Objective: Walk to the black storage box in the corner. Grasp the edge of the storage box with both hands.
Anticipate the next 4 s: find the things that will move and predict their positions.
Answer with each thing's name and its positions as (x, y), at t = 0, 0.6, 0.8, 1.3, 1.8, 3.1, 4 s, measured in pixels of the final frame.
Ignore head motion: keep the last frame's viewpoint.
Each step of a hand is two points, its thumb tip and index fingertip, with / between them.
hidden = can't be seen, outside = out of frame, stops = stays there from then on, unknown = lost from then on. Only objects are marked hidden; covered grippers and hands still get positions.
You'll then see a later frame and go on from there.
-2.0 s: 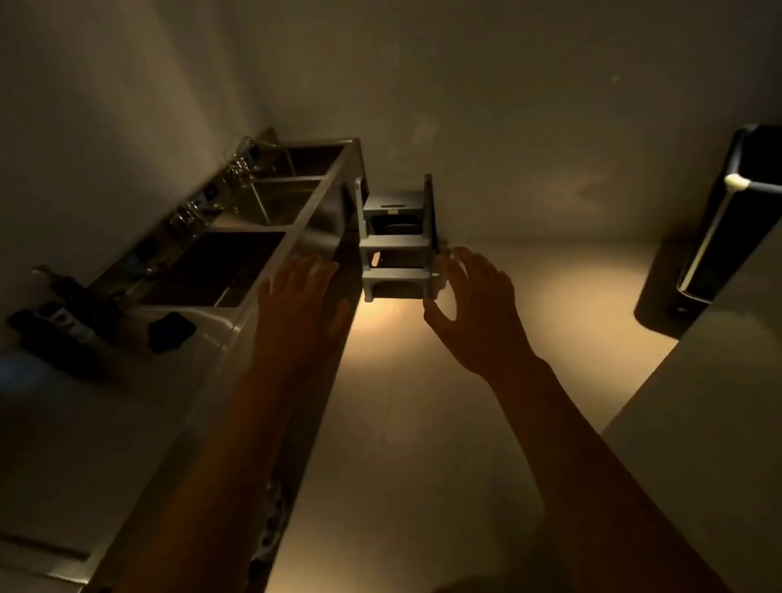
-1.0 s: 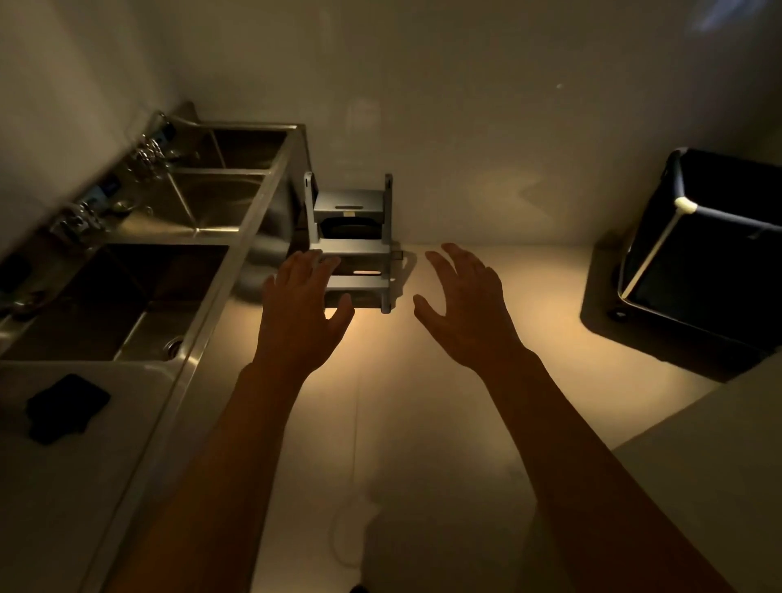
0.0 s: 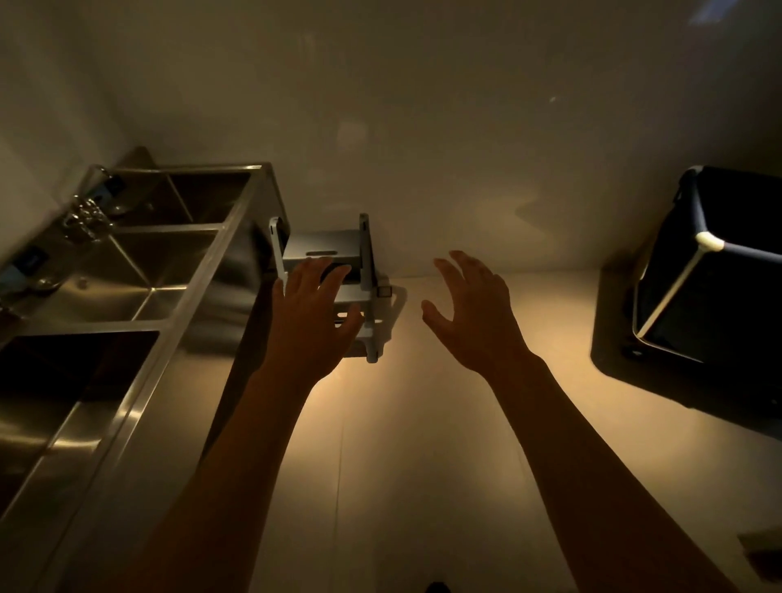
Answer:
left hand: (359, 307)/(346, 270) (422, 237)/(413, 214) (424, 213)/(418, 193) (446, 176)/(446, 163) (499, 159)/(498, 149) (633, 138)/(641, 130) (695, 155)/(706, 150)
right hand: (423, 301)/(439, 261) (471, 240)/(485, 216) (466, 218)/(481, 198) (476, 184)/(494, 170) (529, 168)/(544, 155) (656, 148)/(677, 142) (711, 170)/(734, 169)

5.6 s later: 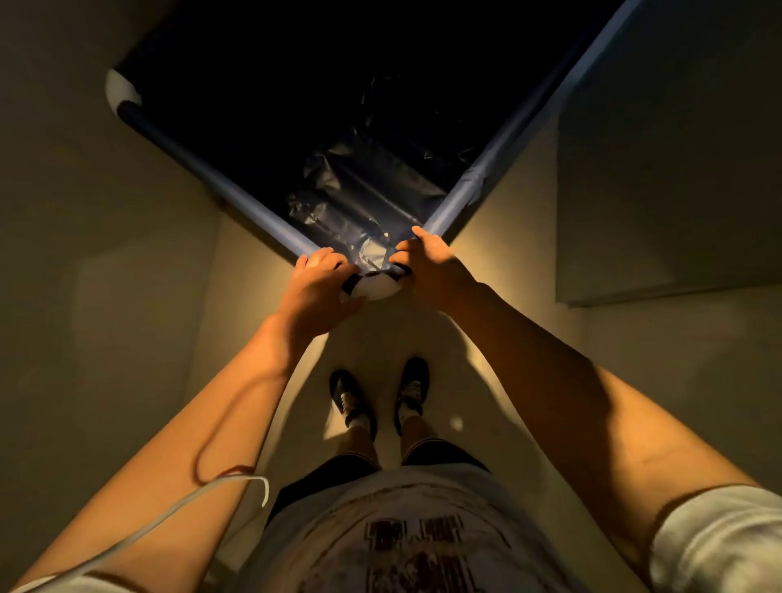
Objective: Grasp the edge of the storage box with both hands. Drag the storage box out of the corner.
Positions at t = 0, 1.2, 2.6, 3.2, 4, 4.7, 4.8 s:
black fabric storage box on wheels: (373, 92) (335, 129) (302, 163) (322, 183) (360, 214) (423, 254) (433, 262)
left hand: (365, 296)/(357, 276) (321, 373)/(285, 362) (279, 434)/(243, 432) (269, 427)/(257, 415) (290, 442)/(288, 419) (365, 484)/(375, 459) (366, 491)/(380, 466)
right hand: (404, 251)/(397, 238) (365, 314)/(357, 298) (364, 331)/(367, 308) (338, 375)/(345, 349) (381, 421)/(382, 394) (492, 508)/(486, 469) (497, 528)/(488, 482)

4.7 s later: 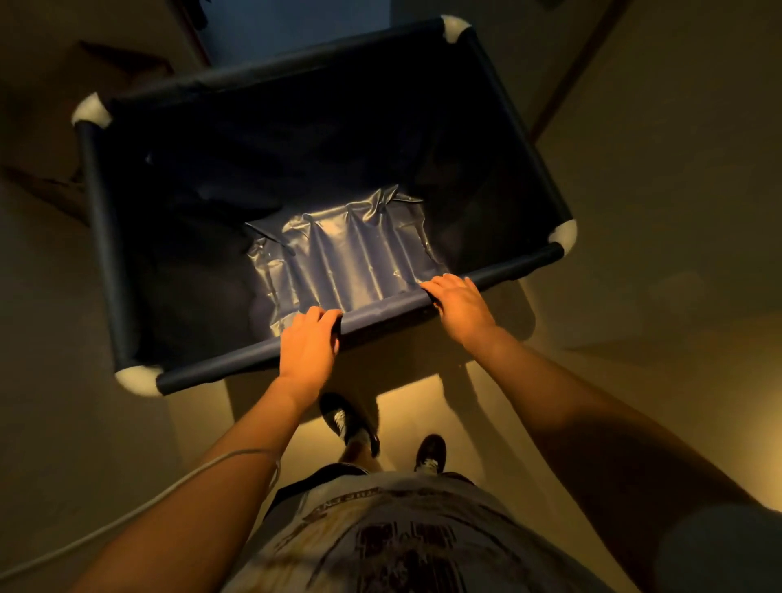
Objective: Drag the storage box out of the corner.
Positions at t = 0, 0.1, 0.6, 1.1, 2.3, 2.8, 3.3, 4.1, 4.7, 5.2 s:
black fabric storage box on wheels: (320, 202) (336, 206) (404, 227) (436, 242) (469, 287) (421, 295) (415, 313) (499, 386) (591, 473) (656, 541)
left hand: (336, 337)/(336, 317) (341, 343)/(343, 322) (374, 366)/(377, 341) (411, 378)/(409, 356) (455, 420)/(459, 396) (396, 434)/(409, 410) (372, 451)/(389, 429) (441, 529)/(455, 505) (493, 592)/(511, 571) outside
right hand: (443, 303)/(425, 281) (455, 315)/(432, 290) (484, 353)/(467, 329) (501, 370)/(495, 349) (540, 439)/(534, 410) (480, 471)/(483, 441) (452, 503)/(459, 475) outside/(530, 570) outside outside

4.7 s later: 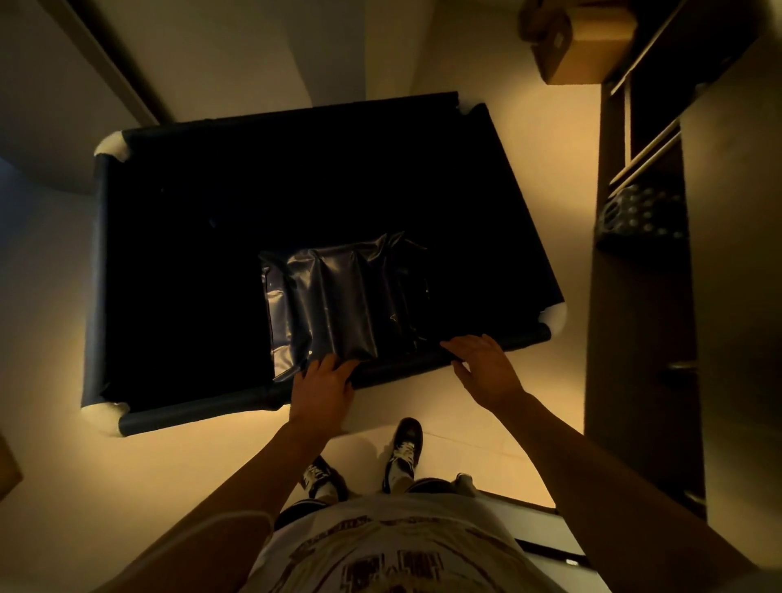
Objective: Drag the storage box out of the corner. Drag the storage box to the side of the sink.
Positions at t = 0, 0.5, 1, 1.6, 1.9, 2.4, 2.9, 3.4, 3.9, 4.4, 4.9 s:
black fabric storage box on wheels: (315, 253) (382, 248) (416, 238) (426, 231) (432, 228) (460, 213) (501, 194) (525, 187) (499, 167) (490, 161) (506, 143)
left hand: (349, 380)/(354, 359) (384, 371)/(388, 350) (360, 378)/(356, 356) (284, 392)/(300, 362) (298, 389)/(314, 365) (345, 390)/(353, 361) (406, 377)/(407, 351) (404, 332)/(409, 302) (367, 259)/(379, 239) (368, 244)/(371, 237) (398, 241)/(404, 228)
right hand: (456, 359)/(445, 339) (522, 343)/(510, 322) (457, 359)/(451, 336) (378, 376)/(376, 352) (386, 373)/(383, 351) (426, 363)/(423, 344) (480, 344)/(473, 325) (477, 339)/(473, 323) (408, 329)/(424, 315) (397, 316)/(412, 308) (436, 309)/(447, 296)

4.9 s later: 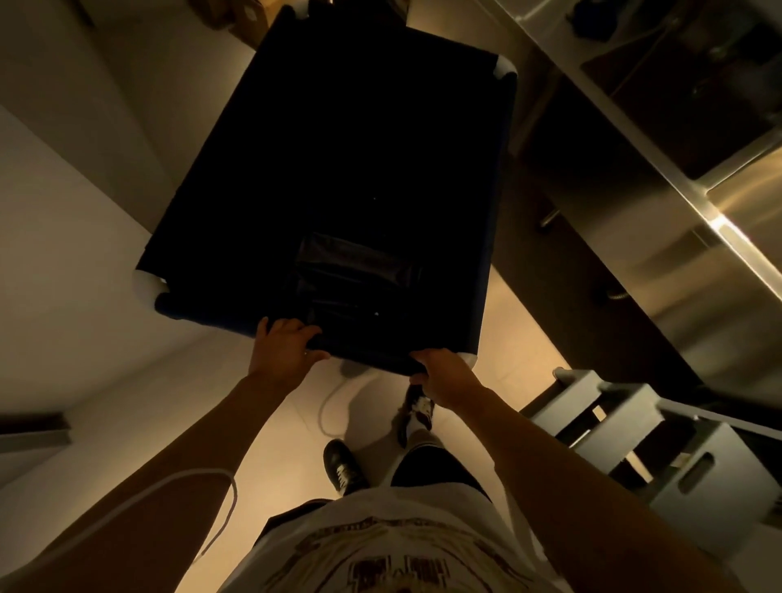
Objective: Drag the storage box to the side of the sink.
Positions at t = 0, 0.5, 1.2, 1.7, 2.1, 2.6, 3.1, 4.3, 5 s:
black fabric storage box on wheels: (345, 190) (349, 139) (340, 84) (310, 37) (288, 14) outside outside outside outside
left hand: (329, 351)/(318, 330) (310, 293)/(299, 276) (335, 236)/(319, 225) (328, 188)/(311, 182) (260, 175)/(256, 165) (249, 134)/(250, 135) (250, 79)/(243, 98) (228, 13)/(221, 11) outside
right hand: (415, 378)/(409, 356) (433, 311)/(427, 295) (433, 226)/(422, 214) (415, 163)/(412, 157) (403, 130)/(401, 123) (378, 102)/(383, 96) (363, 65)/(367, 61) outside outside

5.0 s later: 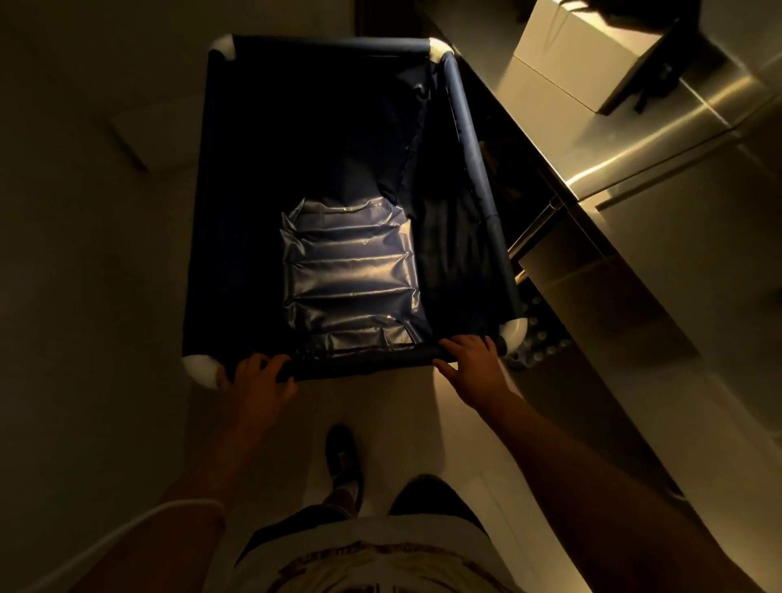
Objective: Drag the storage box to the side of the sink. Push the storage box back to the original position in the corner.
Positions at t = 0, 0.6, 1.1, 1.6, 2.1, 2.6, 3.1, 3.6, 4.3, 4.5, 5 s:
black fabric storage box on wheels: (342, 205) (356, 251) (367, 309) (364, 397) (362, 502) (356, 559) (351, 571) (330, 588) outside (264, 582) (277, 553)
left hand: (292, 378)/(286, 358) (287, 437)/(279, 415) (278, 498)/(276, 469) (266, 591)/(266, 555) outside outside outside outside outside outside outside
right hand: (437, 359)/(441, 341) (441, 414)/(445, 393) (445, 483)/(449, 459) (448, 574)/(454, 539) outside outside outside outside outside outside outside

